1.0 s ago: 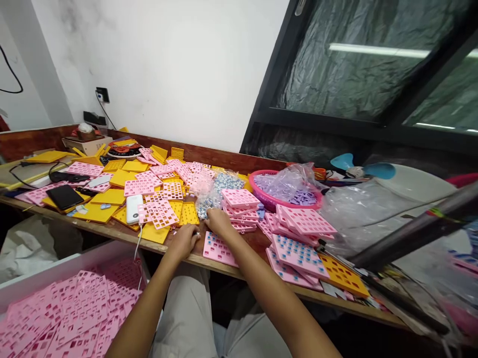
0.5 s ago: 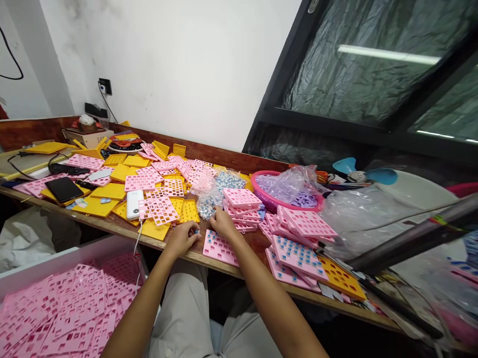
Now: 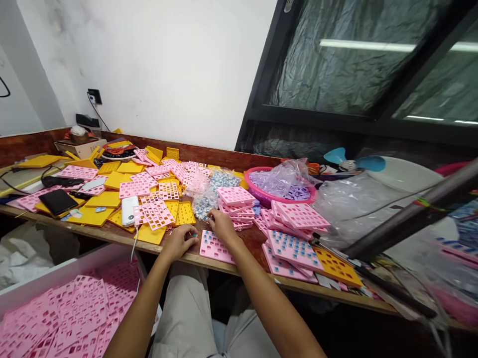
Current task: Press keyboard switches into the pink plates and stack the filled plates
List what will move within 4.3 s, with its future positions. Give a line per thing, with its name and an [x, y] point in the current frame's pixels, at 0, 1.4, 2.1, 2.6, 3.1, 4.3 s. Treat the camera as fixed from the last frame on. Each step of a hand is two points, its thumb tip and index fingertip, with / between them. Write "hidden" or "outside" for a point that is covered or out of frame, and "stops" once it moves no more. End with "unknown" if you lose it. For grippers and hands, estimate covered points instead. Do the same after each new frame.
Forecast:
left hand: [198, 239]/[198, 235] [217, 239]/[223, 240] [219, 237]/[221, 237] [215, 231]/[220, 228] [214, 212]/[209, 207] [201, 233]/[205, 226]
right hand: [211, 220]/[209, 218] [237, 241]/[232, 236] [238, 240]/[232, 237] [235, 249]/[232, 238] [237, 250]/[235, 236] [217, 225]/[217, 227]

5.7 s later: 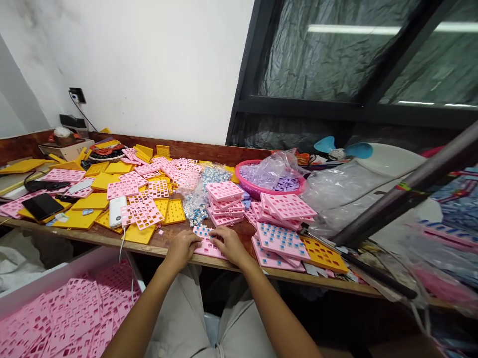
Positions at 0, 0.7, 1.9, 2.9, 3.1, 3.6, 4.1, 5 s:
left hand: [201, 242]/[204, 244] [201, 243]/[203, 246] [188, 225]/[192, 224] [198, 247]/[199, 248] [193, 248]/[198, 247] [195, 246]/[199, 241] [196, 222]/[198, 225] [203, 237]/[206, 242]
right hand: [212, 238]/[207, 235] [212, 232]/[211, 235] [201, 223]/[200, 224] [217, 236]/[211, 235] [217, 236]/[213, 237] [215, 242]/[213, 239] [203, 223]/[204, 220] [223, 238]/[219, 235]

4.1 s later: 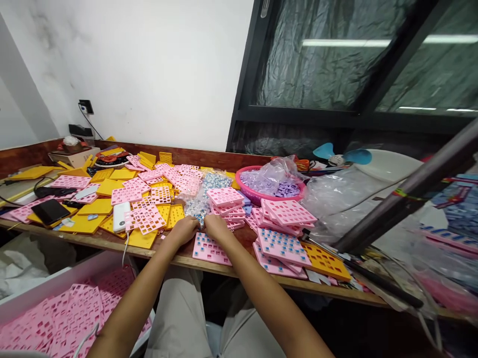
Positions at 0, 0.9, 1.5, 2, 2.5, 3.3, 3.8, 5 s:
left hand: [197, 228]/[199, 230] [204, 242]/[206, 248] [203, 243]/[207, 246] [205, 242]/[205, 246] [199, 240]/[203, 238] [202, 239]/[206, 236] [210, 246]/[212, 244] [206, 241]/[211, 242]
right hand: [203, 229]/[205, 226] [223, 244]/[219, 241] [221, 245]/[224, 241] [222, 244]/[223, 239] [222, 244]/[221, 238] [223, 244]/[220, 243] [224, 239]/[222, 241] [202, 219]/[199, 221]

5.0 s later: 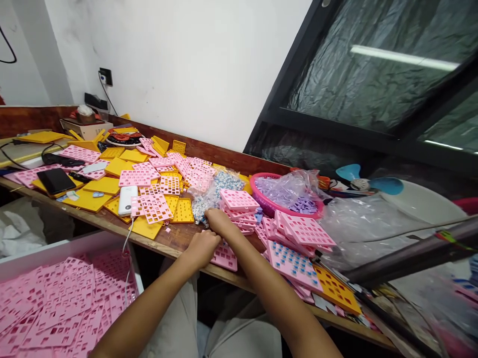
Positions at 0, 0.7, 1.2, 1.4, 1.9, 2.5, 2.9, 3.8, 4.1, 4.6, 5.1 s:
left hand: [214, 243]/[219, 245] [218, 250]/[219, 251] [202, 226]/[203, 225] [200, 224]/[199, 225] [199, 231]/[201, 233] [198, 235]/[199, 230] [218, 255]/[218, 253] [223, 254]/[220, 253] [223, 252]/[220, 249] [204, 222]/[204, 220] [201, 238]/[204, 235]
right hand: [211, 219]/[208, 219] [237, 245]/[231, 241] [238, 248]/[232, 247] [237, 248]/[231, 248] [225, 237]/[220, 234] [210, 217]/[209, 215] [226, 249]/[222, 244] [228, 249]/[222, 248] [227, 250]/[222, 249] [225, 255]/[223, 256] [212, 216]/[208, 214]

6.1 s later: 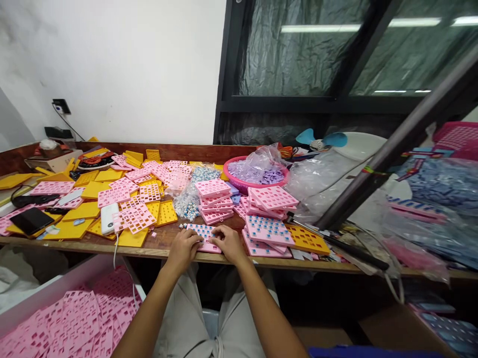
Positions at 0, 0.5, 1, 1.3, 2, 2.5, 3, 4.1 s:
left hand: [200, 241]/[205, 241] [200, 244]/[202, 246] [190, 235]/[193, 233] [180, 229]/[184, 226] [174, 220]/[177, 216] [206, 237]/[207, 237] [209, 240]/[209, 241] [186, 216]/[186, 213]
right hand: [210, 237]/[212, 234] [211, 237]/[208, 235] [210, 235]/[207, 239] [209, 244]/[204, 240] [180, 219]/[178, 219] [221, 230]/[219, 230] [218, 238]/[217, 240] [219, 240]/[217, 238]

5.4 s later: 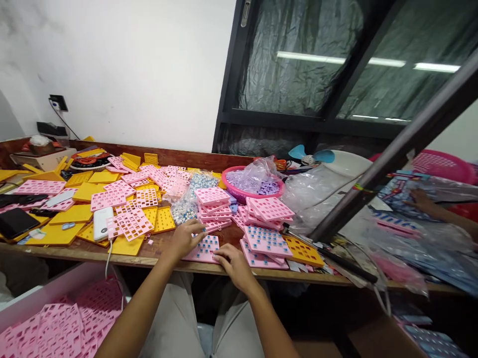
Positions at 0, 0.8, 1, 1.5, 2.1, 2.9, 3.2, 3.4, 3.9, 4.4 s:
pink keyboard plate with blue switches: [201, 248] [206, 248] [207, 248] [204, 249] [203, 250] [271, 239] stops
empty pink keyboard plate: [212, 195] [212, 195] [212, 195] [212, 195] [212, 195] [212, 195] [212, 195] [212, 195] [212, 194] [190, 223]
left hand: [205, 232]/[209, 229] [211, 250]/[214, 249] [211, 252]/[214, 251] [212, 252]/[214, 254] [199, 268]/[195, 232] [268, 254]/[261, 228] [269, 252]/[260, 220] [267, 249]/[256, 219] [216, 210]/[204, 189] [203, 239]/[186, 223]
right hand: [217, 253]/[212, 254] [218, 258]/[215, 257] [220, 262]/[214, 259] [224, 257]/[222, 252] [212, 265]/[217, 241] [301, 249]/[290, 242] [292, 250]/[293, 241] [287, 250]/[294, 240] [297, 275]/[305, 267] [238, 271]/[233, 268]

